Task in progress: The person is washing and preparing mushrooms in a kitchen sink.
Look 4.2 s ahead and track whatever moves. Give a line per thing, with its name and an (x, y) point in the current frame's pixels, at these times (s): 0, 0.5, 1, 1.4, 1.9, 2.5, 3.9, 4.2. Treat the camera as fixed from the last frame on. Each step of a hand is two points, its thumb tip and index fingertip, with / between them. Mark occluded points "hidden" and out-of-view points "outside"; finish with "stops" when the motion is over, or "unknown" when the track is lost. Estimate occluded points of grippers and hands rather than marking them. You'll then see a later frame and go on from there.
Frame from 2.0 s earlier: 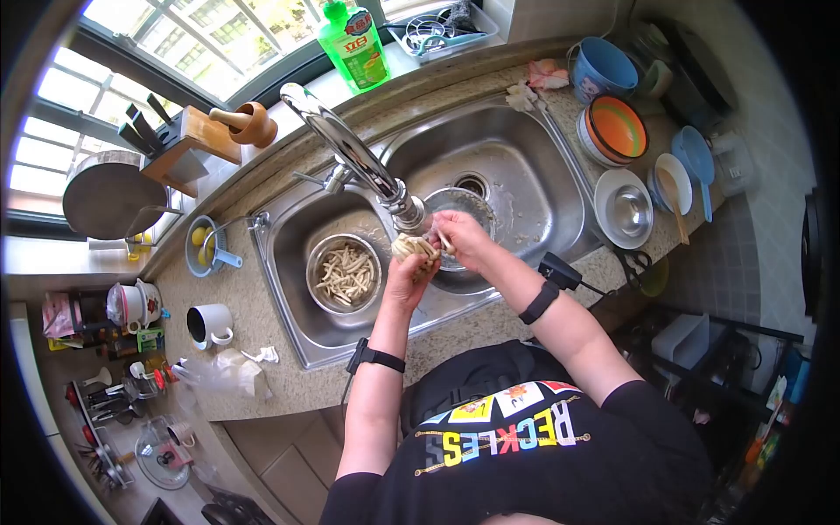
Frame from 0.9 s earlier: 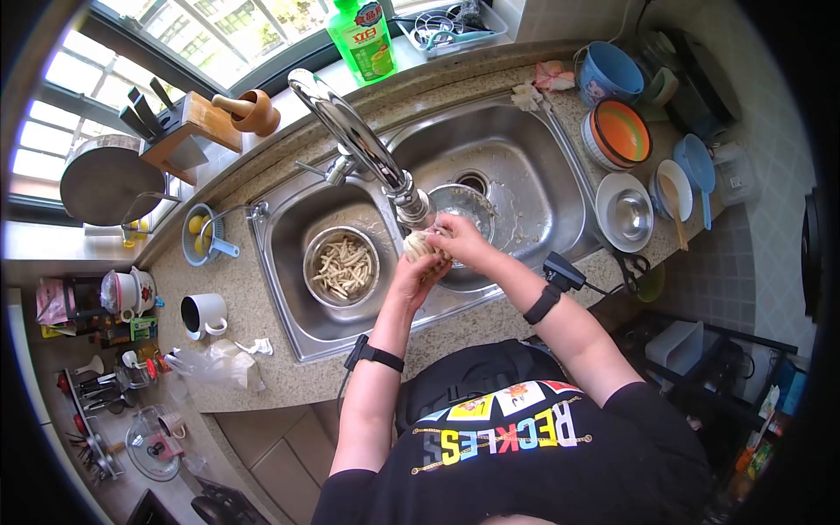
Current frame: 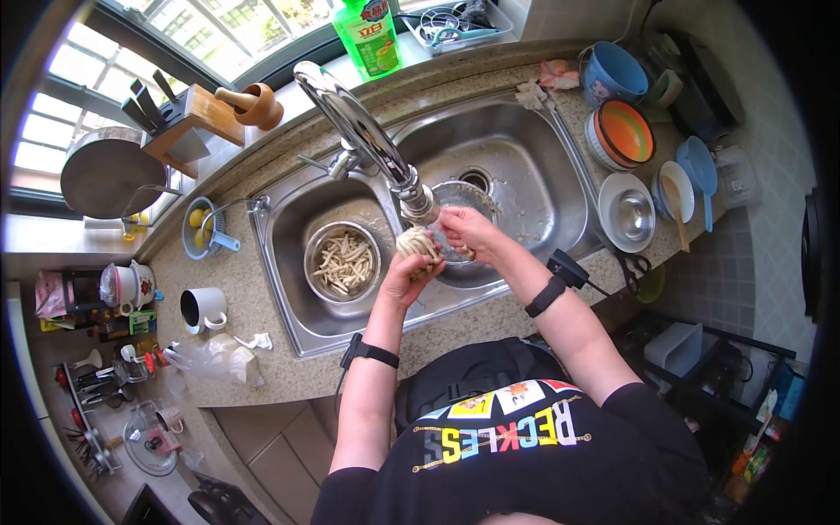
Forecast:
handful of loose mushrooms: (465, 249) (460, 250) (455, 251) (452, 252) (451, 234) hidden (452, 251) (453, 248)
left hand: (426, 255)/(429, 230) (435, 258)/(441, 240) (438, 255)/(444, 238) (426, 258)/(432, 236) (421, 260)/(426, 237) (412, 267)/(422, 239) (439, 247)/(439, 232) (428, 249)/(431, 233)
right hand: (439, 209)/(438, 223) (428, 230)/(430, 226) (436, 212)/(436, 218) (431, 220)/(430, 228) (436, 209)/(435, 205) (409, 232)/(412, 229) (434, 217)/(432, 221) (433, 220)/(432, 225)

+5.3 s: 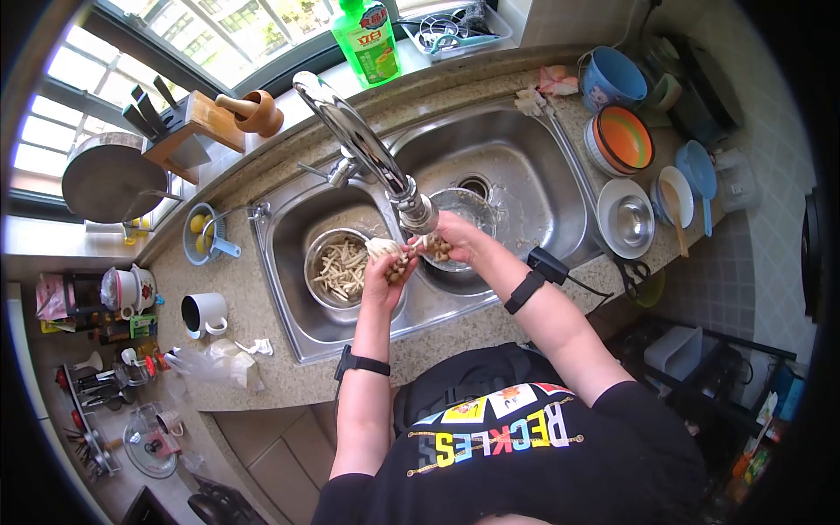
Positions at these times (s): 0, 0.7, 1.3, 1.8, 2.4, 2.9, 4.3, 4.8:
cluster of brown-capped mushrooms: (388, 256) (405, 261) hidden hidden (416, 253) (403, 249) (389, 289) (383, 302)
handful of loose mushrooms: (432, 245) (440, 252) (491, 223) (472, 227) (444, 232) (449, 258) (414, 229) (435, 240)
left hand: (395, 253)/(399, 244) (403, 249)/(406, 240) (417, 239)/(414, 233) (426, 247)/(423, 238) (418, 227)/(418, 220) (410, 244)/(410, 233) (396, 293)/(395, 275) (388, 306)/(391, 289)
right hand: (415, 215)/(409, 219) (418, 227)/(413, 219) (484, 212)/(480, 201) (479, 241)/(477, 242) (439, 240)/(443, 239) (435, 229)/(434, 237) (418, 189)/(410, 192) (436, 203)/(434, 203)

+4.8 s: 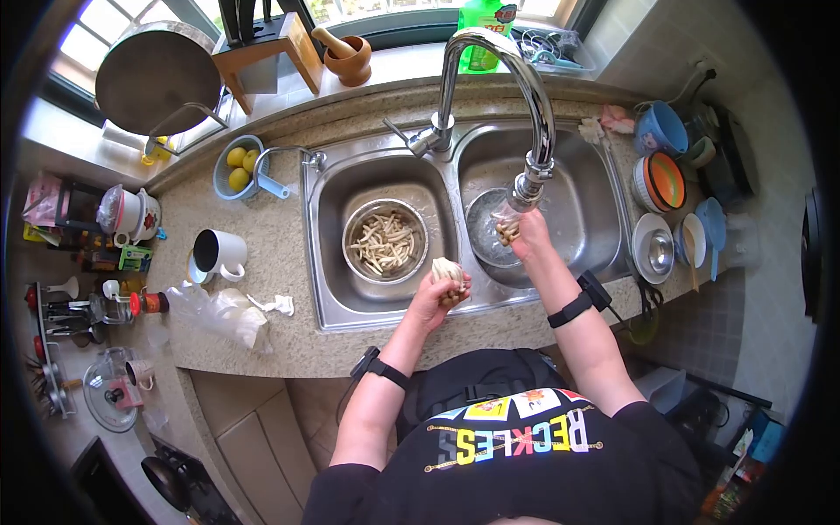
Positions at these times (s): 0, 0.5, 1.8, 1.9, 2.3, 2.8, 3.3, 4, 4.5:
cluster of brown-capped mushrooms: (449, 277) (435, 278) (446, 308) (446, 308) (442, 286) (398, 290) (338, 316) (360, 287) (469, 270)
left hand: (456, 281)/(458, 265) (440, 284)/(444, 268) (457, 304)/(459, 290) (458, 307)/(460, 291) (448, 291)/(452, 273) (404, 289)/(402, 274) (343, 318)/(342, 301) (366, 288)/(365, 268) (476, 274)/(478, 258)
right hand: (516, 193)/(512, 194) (506, 193)/(507, 189) (378, 236)/(371, 207) (380, 238)/(375, 210) (446, 243)/(439, 236) (410, 254)/(408, 246) (373, 258)/(368, 253) (405, 262)/(409, 260) (516, 215)/(518, 217)

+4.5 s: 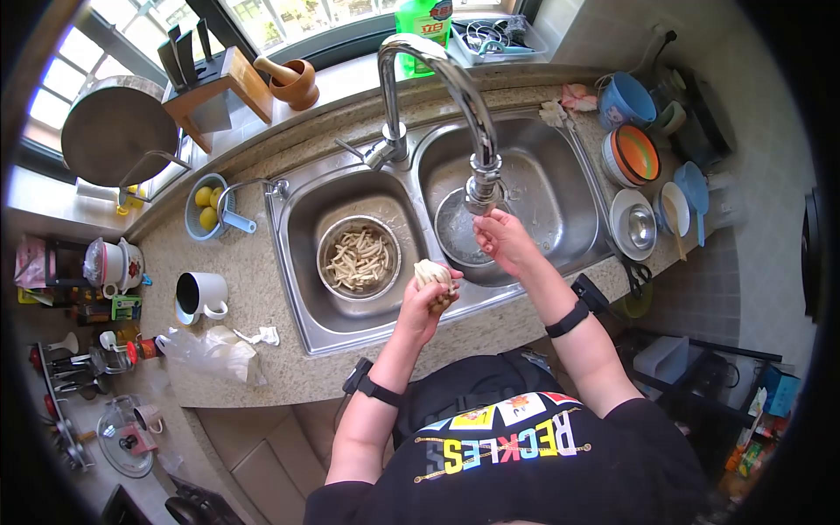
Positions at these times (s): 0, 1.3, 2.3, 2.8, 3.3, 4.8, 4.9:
cluster of brown-capped mushrooms: (436, 280) (472, 229) (490, 231) (484, 230) (461, 233) (455, 228) (456, 228)
left hand: (443, 283)/(445, 266) (490, 221)/(481, 202) (497, 230)/(499, 217) (484, 232)/(488, 218) (484, 228)/(476, 220) (476, 231)/(470, 217) (476, 231)/(471, 216)
right hand: (478, 216)/(480, 218) (507, 208)/(499, 210) (494, 209)/(483, 206) (490, 210)/(480, 206) (485, 214)/(479, 219) stops

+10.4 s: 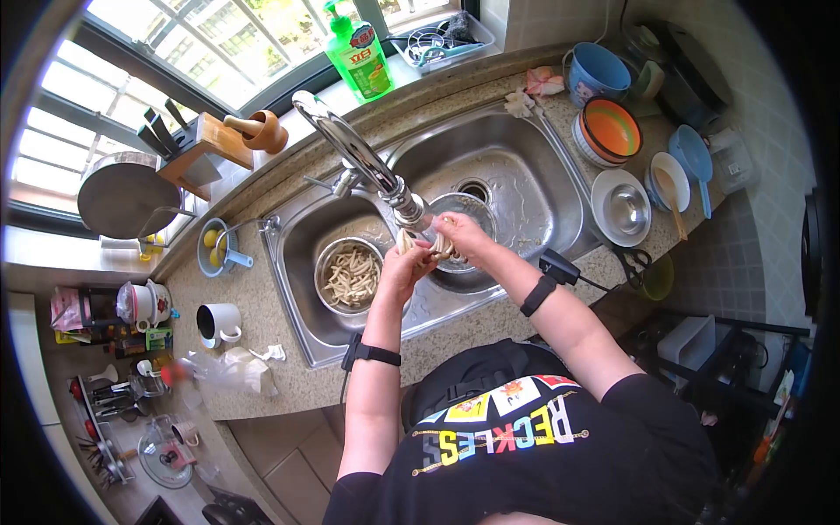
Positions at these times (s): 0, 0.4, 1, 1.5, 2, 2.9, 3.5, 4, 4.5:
cluster of brown-capped mushrooms: (407, 244) (398, 242) (422, 244) (423, 243) (429, 239) hidden hidden hidden hidden
left hand: (426, 246)/(426, 240) (417, 239)/(415, 235) (442, 243)/(437, 234) (434, 239)/(433, 233) (434, 236)/(442, 229) (420, 235)/(429, 232) (419, 234)/(428, 233) (427, 234)/(431, 236) (432, 234)/(442, 241)

